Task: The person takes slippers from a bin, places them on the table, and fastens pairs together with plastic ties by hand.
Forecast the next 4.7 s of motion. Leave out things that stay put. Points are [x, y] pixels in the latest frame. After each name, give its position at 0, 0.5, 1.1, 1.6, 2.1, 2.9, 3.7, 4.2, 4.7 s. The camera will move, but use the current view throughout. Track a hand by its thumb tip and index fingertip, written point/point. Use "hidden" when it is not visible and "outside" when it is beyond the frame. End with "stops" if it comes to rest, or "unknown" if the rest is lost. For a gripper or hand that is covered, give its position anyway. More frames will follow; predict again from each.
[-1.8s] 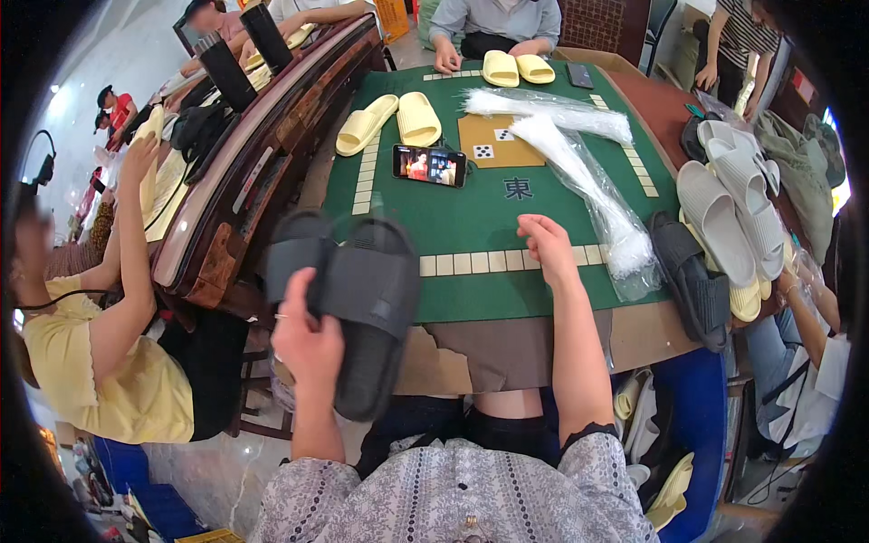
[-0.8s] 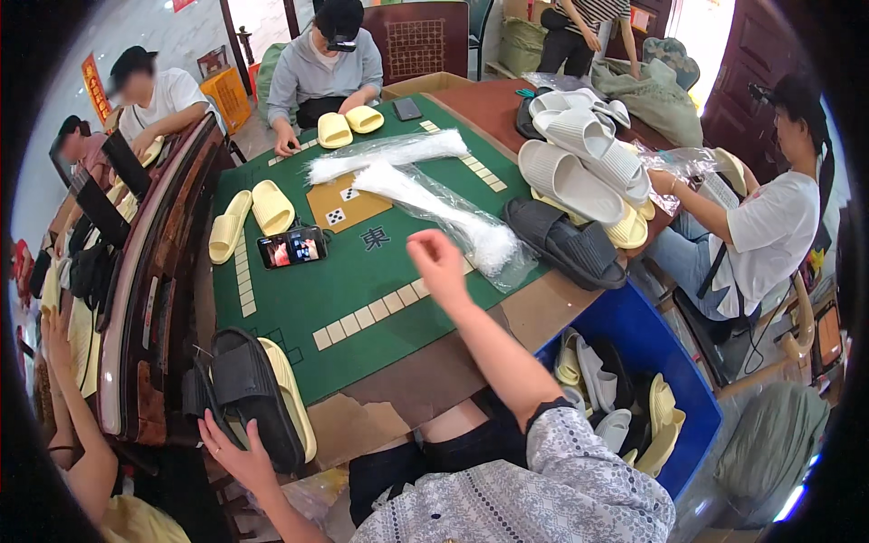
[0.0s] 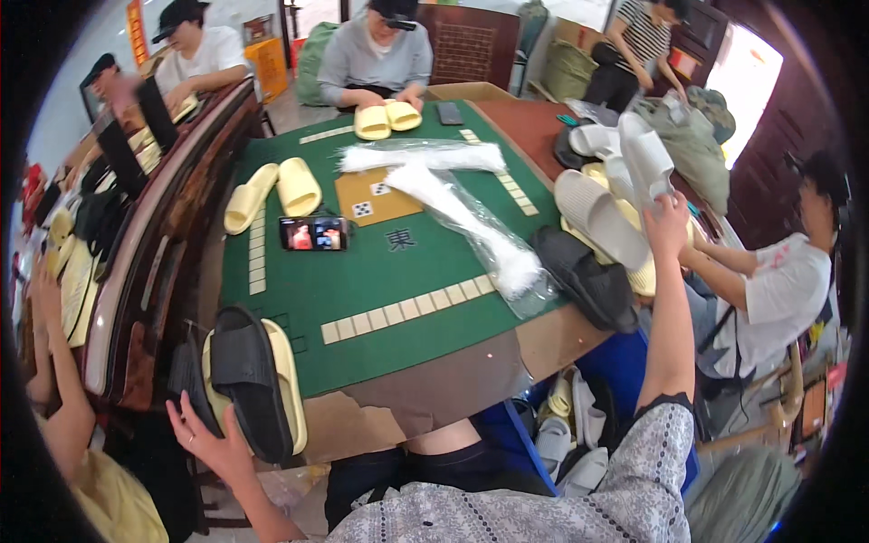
pair of light grey slippers: [600, 214] [600, 214] [600, 214] [626, 212] [561, 116] [388, 357] [419, 349] [380, 361] [380, 361]
pair of light grey slippers: [648, 163] [657, 164] [698, 295] [668, 386] [675, 320] [604, 234] stops
left hand: [222, 410]/[182, 394] [256, 398]/[222, 378] [574, 262]/[554, 197] [589, 191]/[570, 170] [516, 81]/[516, 78] [354, 347]/[362, 308] [388, 332]/[396, 294] [351, 299]/[350, 302] [355, 285]/[351, 276]
right hand: [650, 211]/[659, 199] [656, 202]/[664, 190] [686, 329]/[700, 322] [649, 431]/[666, 424] [664, 359]/[678, 351] [517, 354]/[506, 336] unknown

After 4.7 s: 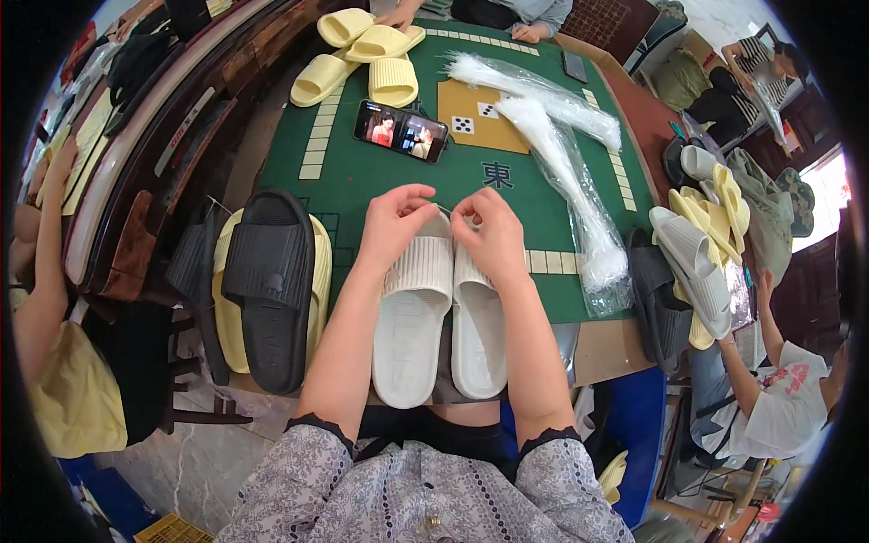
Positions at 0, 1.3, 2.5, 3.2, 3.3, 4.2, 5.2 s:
thin white plastic tie: [444, 208] [447, 209] [450, 201] [454, 201] [455, 200] [453, 193] [442, 195]
left hand: [434, 209]/[431, 195] [441, 210]/[442, 208] [440, 211]/[437, 201] outside outside [450, 207]/[432, 184] [443, 203]/[441, 202]
right hand: [457, 218]/[461, 218] [456, 216]/[458, 212] [462, 210]/[465, 209] [466, 208]/[466, 209] [465, 208]/[466, 209] [464, 202]/[466, 202] [456, 210]/[460, 200]

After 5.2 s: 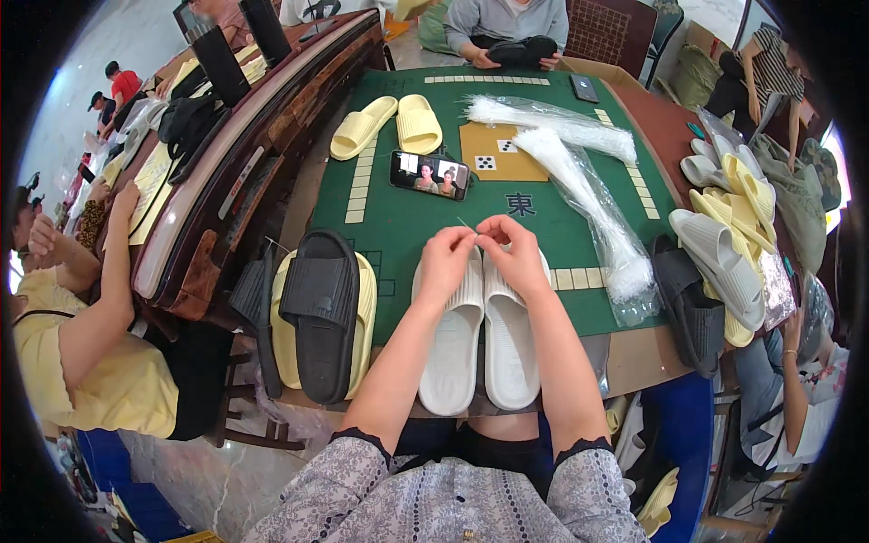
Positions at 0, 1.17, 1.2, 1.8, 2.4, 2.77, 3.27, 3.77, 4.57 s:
pair of light grey slippers: [475, 333] [493, 321] [479, 322] [423, 374] [389, 345] [308, 280] [312, 289] [316, 295] [323, 297]
pair of light grey slippers: [718, 265] [718, 265] [718, 265] [718, 265] [718, 265] [718, 265] [719, 261] [636, 232] [489, 354]
left hand: [471, 235]/[470, 235] [476, 325]/[472, 290] [467, 329]/[464, 293] [394, 402]/[388, 369] [357, 373]/[354, 338] [291, 281]/[270, 245] [286, 306]/[258, 268] [286, 329]/[255, 296] [492, 334]/[477, 296]
right hand: [481, 239]/[484, 230] [559, 209]/[557, 212] [558, 210]/[556, 213] [540, 217]/[544, 222] [542, 225]/[546, 228] [551, 222]/[554, 223] [702, 243]/[722, 234] [671, 277]/[673, 259] [497, 369]/[526, 335]

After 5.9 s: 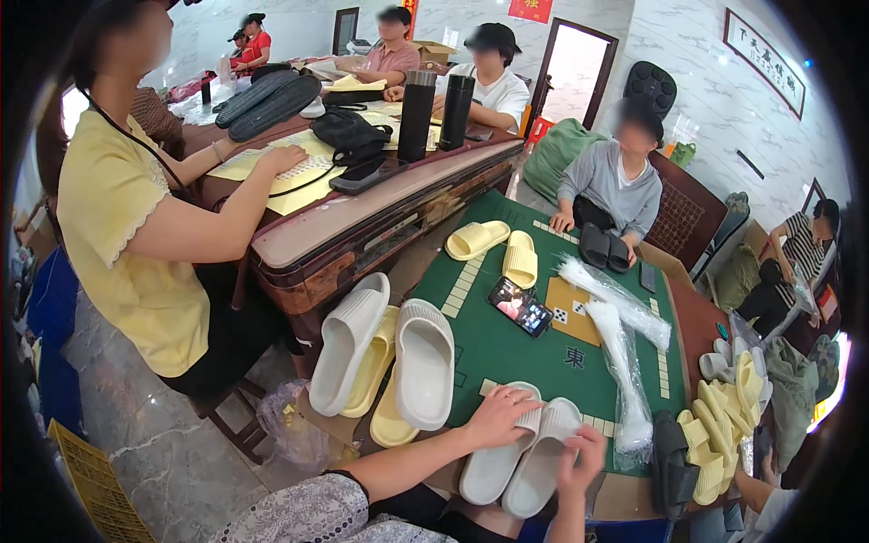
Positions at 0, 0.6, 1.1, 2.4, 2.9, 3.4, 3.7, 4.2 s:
thin white plastic tie: hidden hidden hidden [545, 429] [524, 461] [507, 487] [504, 495] [507, 442]
left hand: [526, 432]/[541, 403] [529, 434]/[539, 404] [528, 431]/[539, 402] [537, 437]/[543, 428] [526, 408]/[528, 407] [516, 392]/[513, 386] [517, 395]/[514, 388] [523, 407]/[520, 398]
right hand: [573, 449]/[574, 443] [645, 454]/[647, 455] [644, 447]/[646, 448] [549, 433]/[555, 425] [542, 475]/[531, 478] [523, 490]/[513, 499] [517, 496]/[512, 508] [503, 446]/[507, 463]

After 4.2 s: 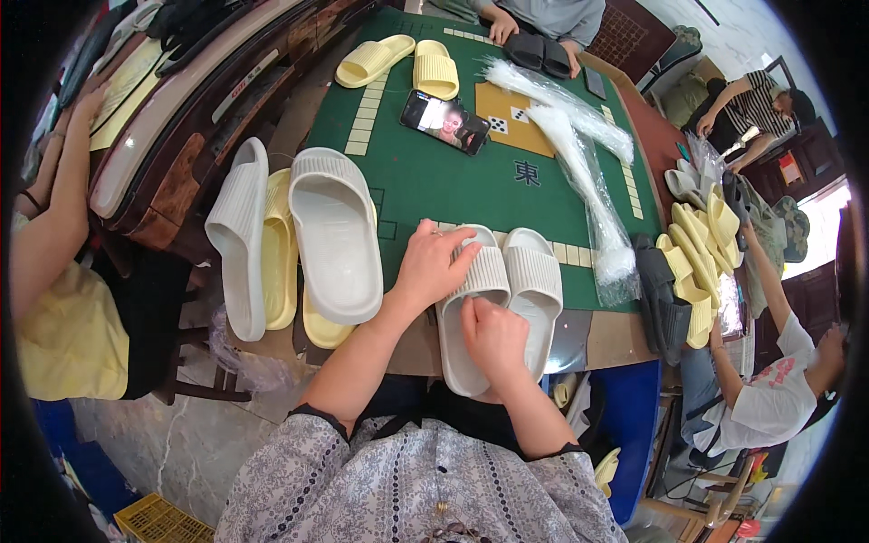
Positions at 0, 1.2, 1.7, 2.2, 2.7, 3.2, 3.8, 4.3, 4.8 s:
thin white plastic tie: [468, 296] [462, 223] [472, 214] hidden hidden hidden [502, 214] stops
left hand: [476, 248]/[470, 237] [468, 241]/[467, 230] [476, 226]/[472, 206] [515, 238]/[510, 234] [520, 250]/[513, 247] [522, 253]/[518, 255] [494, 204]/[498, 205] stops
right hand: [466, 303]/[476, 322] [626, 364]/[620, 359] [555, 333]/[549, 338] [519, 275]/[517, 282] [523, 294]/[522, 294] [525, 298]/[520, 300] [530, 298]/[536, 288] [507, 229]/[506, 227] [508, 228]/[507, 226]

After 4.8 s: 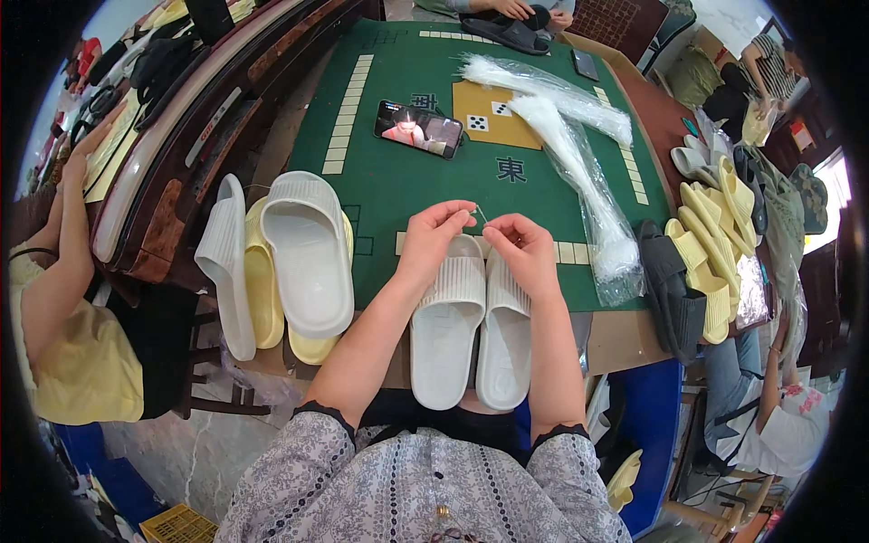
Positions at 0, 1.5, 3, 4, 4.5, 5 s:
left hand: [467, 213]/[472, 206] [461, 211]/[466, 203] [462, 213]/[461, 198] [471, 218]/[476, 218] stops

